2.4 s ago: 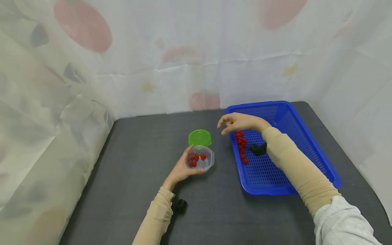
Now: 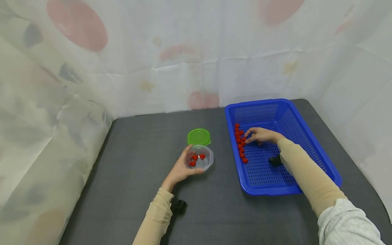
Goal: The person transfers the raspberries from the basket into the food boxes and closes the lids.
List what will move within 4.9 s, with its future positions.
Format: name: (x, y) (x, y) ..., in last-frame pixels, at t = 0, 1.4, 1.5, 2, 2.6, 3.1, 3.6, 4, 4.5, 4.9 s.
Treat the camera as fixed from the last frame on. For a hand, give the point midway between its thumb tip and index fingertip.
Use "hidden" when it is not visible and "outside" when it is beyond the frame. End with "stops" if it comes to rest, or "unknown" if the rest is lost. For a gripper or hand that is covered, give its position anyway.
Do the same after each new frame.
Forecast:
red raspberry: (244, 140) (245, 141) (245, 141) (247, 138) (245, 133) (242, 131) (237, 129) (230, 130) (220, 131) (209, 134)
right hand: (242, 141) (243, 141) (243, 141) (243, 139) (243, 133) (239, 132) (235, 129) (227, 130) (217, 131) (205, 133)

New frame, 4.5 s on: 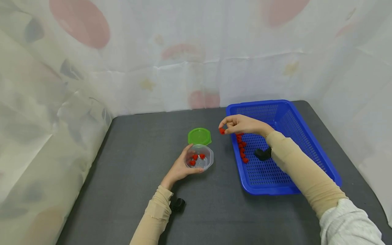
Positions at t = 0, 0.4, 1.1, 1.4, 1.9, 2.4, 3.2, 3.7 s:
red raspberry: (222, 131) (212, 133) (196, 142) (197, 147) (201, 152) (205, 163) stops
right hand: (218, 130) (207, 133) (192, 142) (193, 146) (198, 152) (201, 155) (198, 154) (197, 146)

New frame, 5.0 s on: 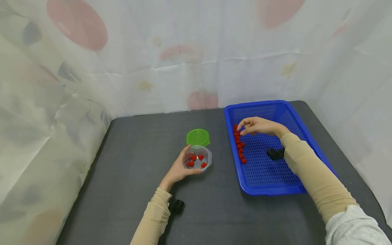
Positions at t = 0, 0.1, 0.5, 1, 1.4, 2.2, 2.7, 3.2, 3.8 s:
red raspberry: (243, 145) (243, 145) (243, 145) (243, 145) (243, 145) (243, 144) (245, 141) (246, 134) (237, 127)
right hand: (236, 133) (237, 134) (239, 139) (240, 145) (240, 145) (240, 146) (242, 142) (243, 135) (233, 128)

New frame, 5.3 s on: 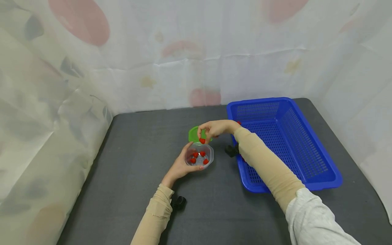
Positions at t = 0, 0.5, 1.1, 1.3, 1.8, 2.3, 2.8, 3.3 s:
red raspberry: (202, 141) (204, 147) (205, 150) (205, 150) (204, 158) stops
right hand: (198, 141) (200, 148) (200, 150) (201, 150) (200, 150) (200, 150) (199, 146) (208, 139)

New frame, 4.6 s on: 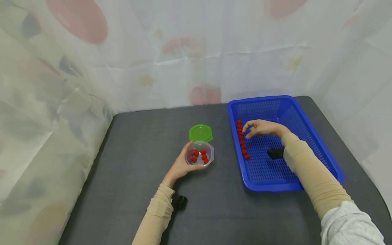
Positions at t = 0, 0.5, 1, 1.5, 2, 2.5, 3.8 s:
red raspberry: (244, 147) (244, 147) (244, 147) (244, 147) (243, 145) (244, 140) (231, 123)
right hand: (241, 135) (240, 142) (241, 142) (240, 143) (239, 144) (242, 141) (227, 125)

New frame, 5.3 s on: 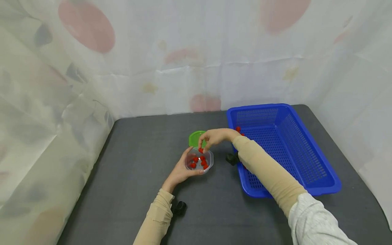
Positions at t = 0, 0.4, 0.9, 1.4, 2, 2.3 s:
red raspberry: (201, 150) (202, 154) (201, 159) (199, 165) stops
right hand: (197, 151) (197, 154) (195, 156) (195, 156) (198, 149) (206, 142)

